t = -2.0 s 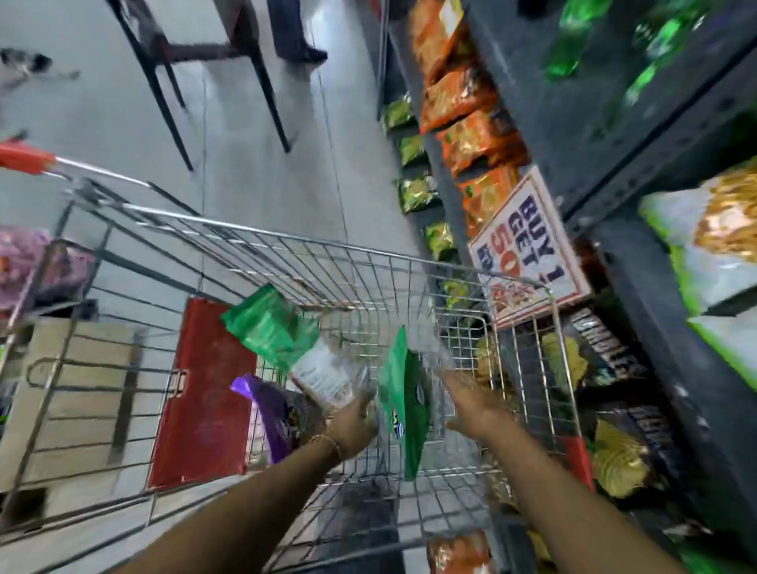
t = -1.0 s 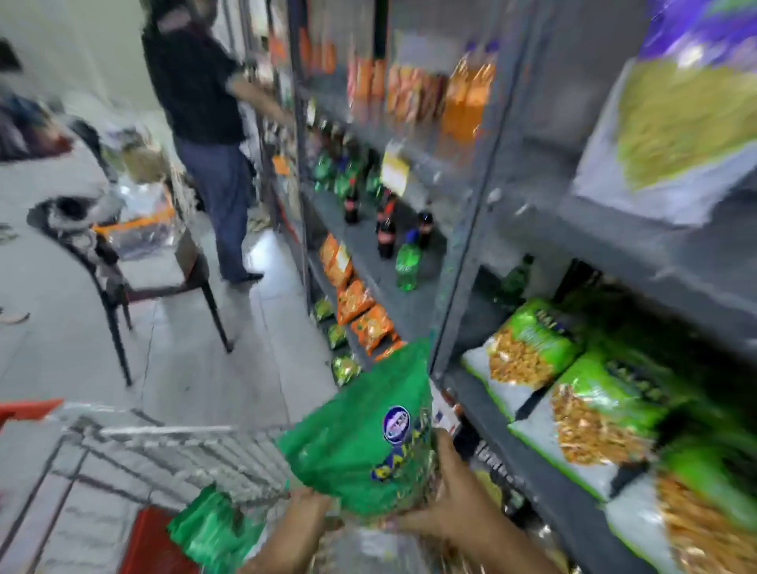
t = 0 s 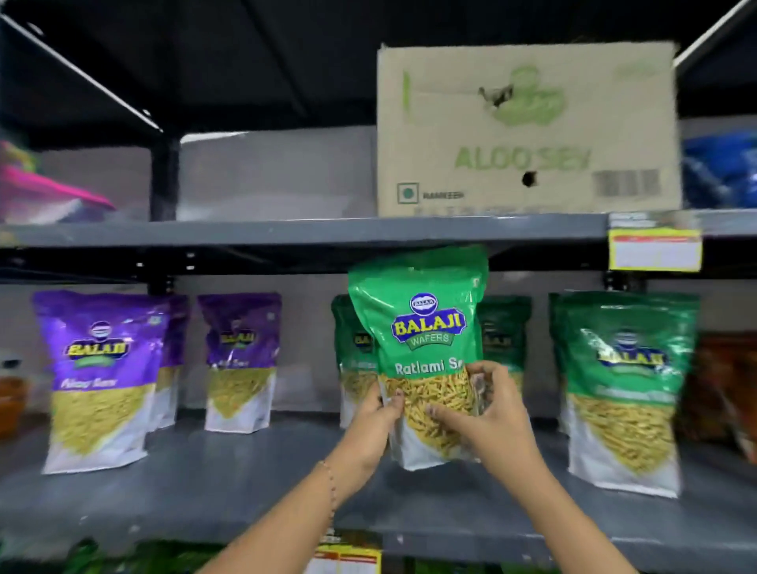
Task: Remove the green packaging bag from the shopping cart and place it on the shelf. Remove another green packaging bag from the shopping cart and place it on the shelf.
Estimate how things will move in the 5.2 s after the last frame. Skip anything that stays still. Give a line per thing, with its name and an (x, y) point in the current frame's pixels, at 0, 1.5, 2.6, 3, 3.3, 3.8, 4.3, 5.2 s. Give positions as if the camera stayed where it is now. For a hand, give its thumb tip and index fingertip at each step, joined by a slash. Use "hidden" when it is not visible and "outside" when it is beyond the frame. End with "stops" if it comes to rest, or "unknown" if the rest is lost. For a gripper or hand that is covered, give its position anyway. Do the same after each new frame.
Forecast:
green Balaji Ratlami Sev bag: (423, 355) (463, 381) stops
green Balaji Ratlami Sev bag: hidden hidden hidden hidden outside outside (266, 369) (330, 378)
left hand: (400, 400)/(406, 382) (168, 537)/(176, 500) unknown
right hand: (425, 415)/(465, 373) (341, 506)/(366, 484) unknown

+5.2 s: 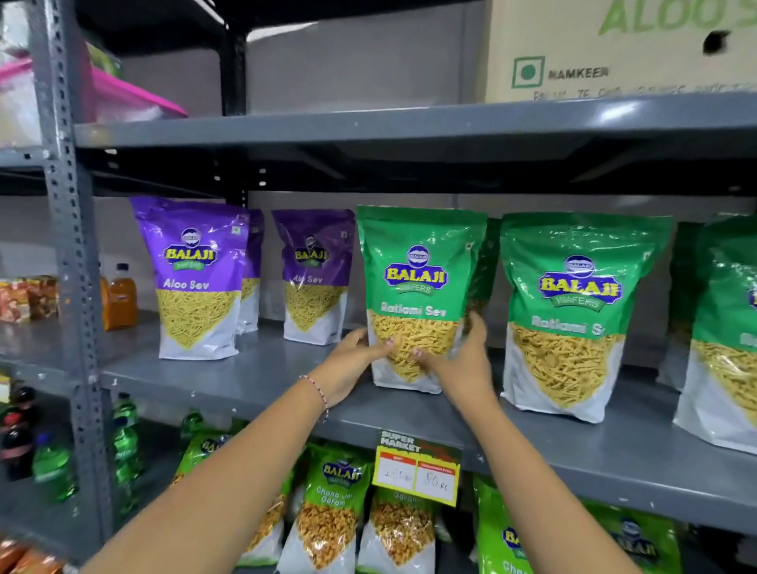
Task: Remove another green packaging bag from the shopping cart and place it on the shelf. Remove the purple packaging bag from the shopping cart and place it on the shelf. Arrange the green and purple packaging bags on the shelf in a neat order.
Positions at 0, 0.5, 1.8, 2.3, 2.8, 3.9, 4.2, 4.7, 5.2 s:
green Balaji Ratlami Sev bag: (570, 315) (570, 315) (570, 315) (570, 315) (570, 315) (570, 315) (570, 315) (570, 321) (594, 325)
purple Balaji Aloo Sev bag: outside outside outside outside (223, 268) (290, 292) (283, 291) stops
left hand: (400, 343)/(389, 330) outside/(52, 554) unknown
right hand: (413, 353)/(465, 313) outside/(143, 507) outside outside (171, 398)/(268, 331) (289, 351)/(342, 311) (457, 359)/(487, 328) (587, 377)/(615, 341) (625, 375)/(637, 352)

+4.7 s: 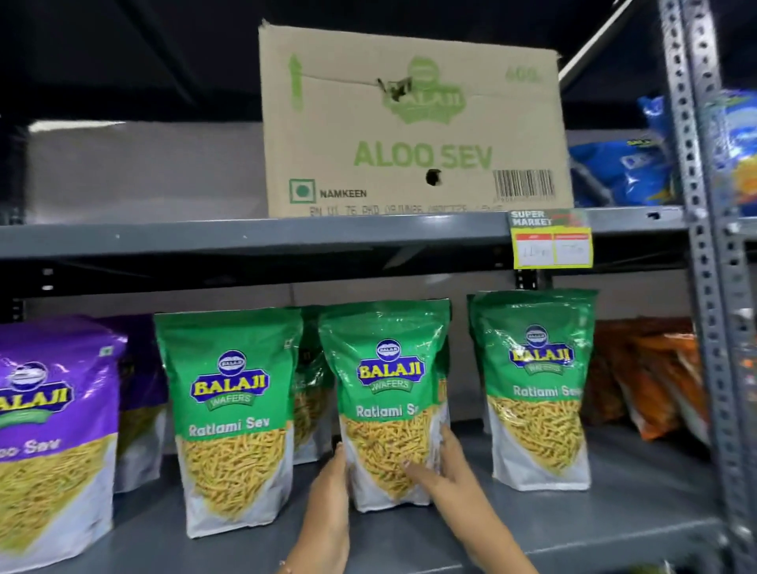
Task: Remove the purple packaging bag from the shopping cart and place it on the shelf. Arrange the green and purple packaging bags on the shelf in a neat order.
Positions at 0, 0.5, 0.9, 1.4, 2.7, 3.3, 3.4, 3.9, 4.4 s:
green Balaji Ratlami Sev bag: (388, 402) (409, 400) (407, 400) (405, 397) (429, 392) stops
green Balaji Ratlami Sev bag: (232, 417) (232, 417) (232, 417) (232, 417) (246, 416) (262, 413) (265, 412) (272, 410) (271, 410)
left hand: (347, 445)/(360, 450) (376, 456)/(391, 458) (353, 346)/(355, 346) (347, 346)/(352, 347) (214, 474)/(227, 455) (228, 492)/(233, 449) (230, 493)/(234, 451) (237, 500)/(245, 453) outside
right hand: (396, 465)/(426, 413) (436, 447)/(445, 419) (455, 388)/(452, 384) (462, 391)/(459, 386) (271, 462)/(288, 437) (295, 457)/(303, 435) (297, 456)/(307, 434) (297, 450)/(307, 432) (52, 520)/(109, 460)

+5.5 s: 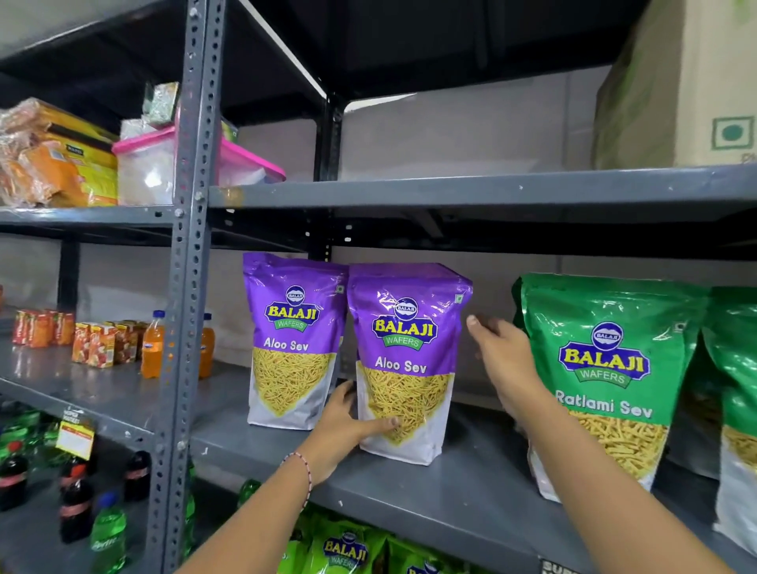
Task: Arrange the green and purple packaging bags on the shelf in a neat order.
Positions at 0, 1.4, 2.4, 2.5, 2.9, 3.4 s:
green Balaji Ratlami Sev bag: (736, 414) (736, 414) (746, 416) (746, 417) outside outside
left hand: (404, 428)/(367, 384) (408, 412)/(370, 372) outside/(745, 459) outside/(744, 456) (657, 455)/(582, 382) (631, 458)/(559, 414)
right hand: (469, 319)/(463, 320) (591, 381)/(603, 351) outside outside outside (744, 503)/outside

